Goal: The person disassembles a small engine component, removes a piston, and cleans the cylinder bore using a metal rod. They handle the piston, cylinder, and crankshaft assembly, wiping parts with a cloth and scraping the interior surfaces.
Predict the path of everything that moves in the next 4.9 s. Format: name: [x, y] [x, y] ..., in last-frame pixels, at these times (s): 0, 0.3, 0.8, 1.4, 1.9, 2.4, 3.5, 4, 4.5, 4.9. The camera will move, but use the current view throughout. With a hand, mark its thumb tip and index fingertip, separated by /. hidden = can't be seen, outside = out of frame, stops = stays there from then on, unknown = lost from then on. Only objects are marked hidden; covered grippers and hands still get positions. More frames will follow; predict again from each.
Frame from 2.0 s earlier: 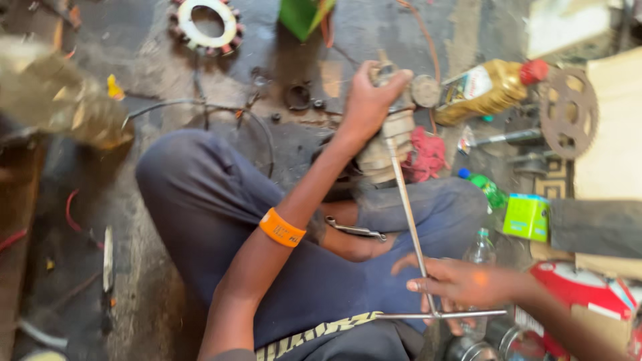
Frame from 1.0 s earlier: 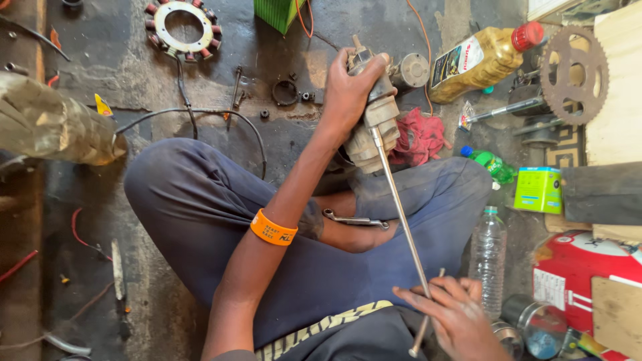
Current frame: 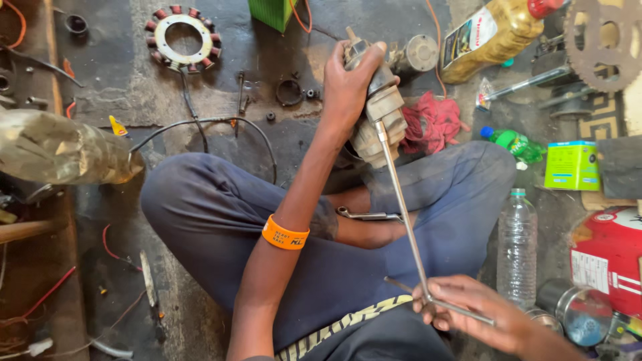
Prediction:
T-handle socket wrench: [405, 216] [412, 211] [408, 214] [409, 224] [401, 223] [404, 224] [412, 213] [414, 206] [424, 206] [447, 199]
cylindrical starter solenoid: [370, 68] [368, 72] [370, 72] [370, 70] [365, 72] [365, 73] [353, 75] [351, 76] [361, 76] [354, 74]
grey metal starter housing: [377, 127] [377, 129] [378, 130] [375, 129] [373, 131] [369, 132] [362, 137] [363, 137] [372, 135] [369, 137]
left hand: [380, 47]/[372, 46] [376, 50]/[369, 51] [378, 53]/[370, 53] [378, 51]/[369, 51] [371, 53]/[365, 52] [375, 52]/[366, 52] [372, 53]/[366, 52] [373, 51]/[364, 49] [381, 51]/[358, 48] [379, 49]/[357, 50]
right hand: [438, 289]/[420, 300] [453, 292]/[438, 276] [450, 309]/[424, 292] [451, 305]/[434, 299] [433, 336]/[421, 292] [428, 318]/[415, 286] [435, 263]/[418, 259] [434, 228]/[409, 206] [437, 216]/[412, 212] [449, 210]/[451, 193]

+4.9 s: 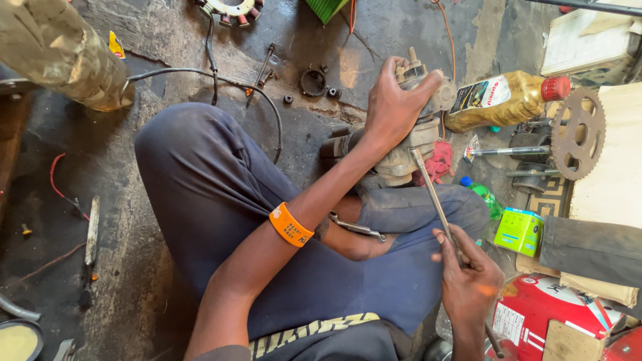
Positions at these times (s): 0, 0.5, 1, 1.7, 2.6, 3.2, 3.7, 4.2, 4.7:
T-handle socket wrench: [447, 231] [425, 260] [350, 308] [347, 302] stops
cylindrical starter solenoid: [416, 90] [402, 84] [388, 78] [324, 41] [313, 44] [306, 45] stops
left hand: [438, 76]/[409, 69] [418, 65]/[405, 69] [388, 43]/[392, 55] [339, 49]/[311, 27] [335, 38]/outside [409, 101]/[415, 93] [417, 94]/[420, 92] [416, 123]/[416, 118] [412, 88]/[417, 93]
right hand: [445, 241]/[450, 226] [438, 286]/[420, 273] [357, 321]/[357, 308] [363, 271]/[359, 257] [364, 269]/[361, 256] [428, 166]/[453, 131] [416, 166]/[437, 134] [414, 166]/[436, 133] [410, 163]/[437, 142]

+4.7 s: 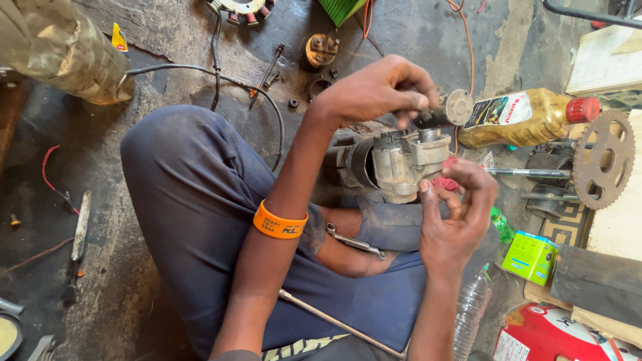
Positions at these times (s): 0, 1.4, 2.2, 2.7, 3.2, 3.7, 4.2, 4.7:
grey metal starter housing: [406, 165] [406, 165] [406, 165] [424, 168] [416, 172] [419, 175] [412, 171] [401, 167]
small coil spring: [425, 113] hidden hidden [259, 47] stops
piston-like metal plunger: [428, 135] [428, 135] [428, 135] [465, 161] [445, 173] stops
small dark rubber block: hidden hidden hidden hidden [419, 167] [421, 168] [411, 133] [400, 90]
drive gear and shaft assembly: hidden hidden hidden [412, 144] [404, 161] stops
left hand: [431, 105]/[436, 109] [285, 27]/[274, 20] [375, 45]/[371, 51] [409, 173]/[439, 128] [390, 184]/[425, 138] [392, 186]/[426, 141] [422, 186]/[435, 156] [425, 110]/[423, 83]
right hand: [422, 183]/[452, 165] [274, 119]/[291, 113] [391, 157]/[451, 127] [416, 170]/[454, 141] [422, 192]/[445, 152] [445, 189]/[452, 166] [443, 189]/[450, 163] [443, 194]/[452, 165]

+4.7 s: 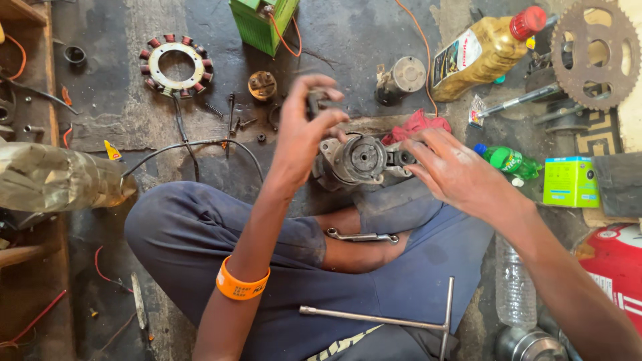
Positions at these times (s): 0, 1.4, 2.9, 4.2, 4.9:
grey metal starter housing: [363, 163] [378, 170] [380, 170] [384, 161] [375, 160]
piston-like metal plunger: [404, 157] [407, 156] [419, 160] [442, 108] [253, 101]
left hand: [346, 111]/[338, 86] [363, 192]/[374, 130] [373, 187]/[377, 134] [374, 180]/[384, 119] [379, 168]/[376, 122]
right hand: [410, 174]/[406, 144] [429, 173]/[398, 151] [422, 183]/[408, 159] [425, 127]/[428, 103] [263, 97]/[259, 91]

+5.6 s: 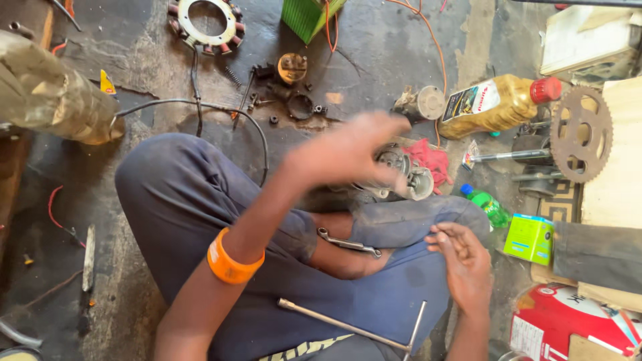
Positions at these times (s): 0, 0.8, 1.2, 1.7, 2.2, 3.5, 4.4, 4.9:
grey metal starter housing: [403, 178] [413, 185] [406, 182] [360, 158] stops
drive gear and shaft assembly: [391, 163] [418, 156] [394, 138] [362, 113] [346, 98] [289, 63] [416, 185] [436, 223]
left hand: [398, 185]/[404, 124] [427, 187]/[447, 126] [407, 113]/[412, 90] [368, 77]/[375, 61] [356, 64]/[356, 46] [298, 23]/[295, 20] [443, 165]/[438, 147] [431, 266]/[481, 185]
right hand: [444, 235]/[440, 226] [400, 197]/[399, 195] [408, 199]/[405, 194] [393, 213]/[388, 205] [307, 201]/[311, 177] [291, 137]/[279, 122] [411, 223]/[394, 229] [408, 258]/[395, 247]

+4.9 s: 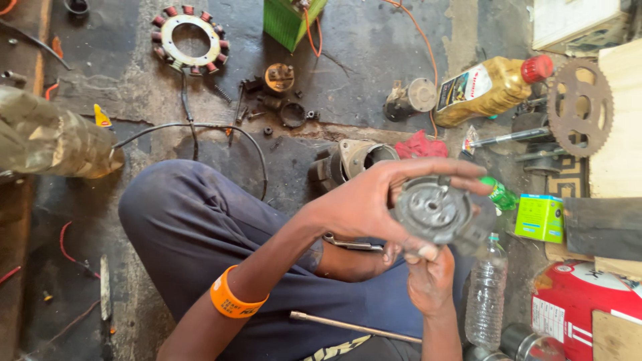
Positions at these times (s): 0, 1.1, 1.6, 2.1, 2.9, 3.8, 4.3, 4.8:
drive gear and shaft assembly: [432, 214] [415, 187] [410, 189] [410, 194] [421, 215] [421, 210] [425, 215] [425, 221]
left hand: [428, 259]/[471, 173] [436, 183]/[442, 145] [434, 166]/[433, 127] [432, 166]/[432, 130] [436, 239]/[457, 137] [432, 231]/[456, 175] [430, 215]/[455, 159] [434, 237]/[466, 171]
right hand: [409, 251]/[397, 241] [406, 229]/[396, 230] [419, 237]/[394, 236] [425, 235]/[394, 242] [432, 261]/[401, 264] [426, 251]/[405, 258] [458, 252]/[440, 284] [450, 263]/[429, 286]

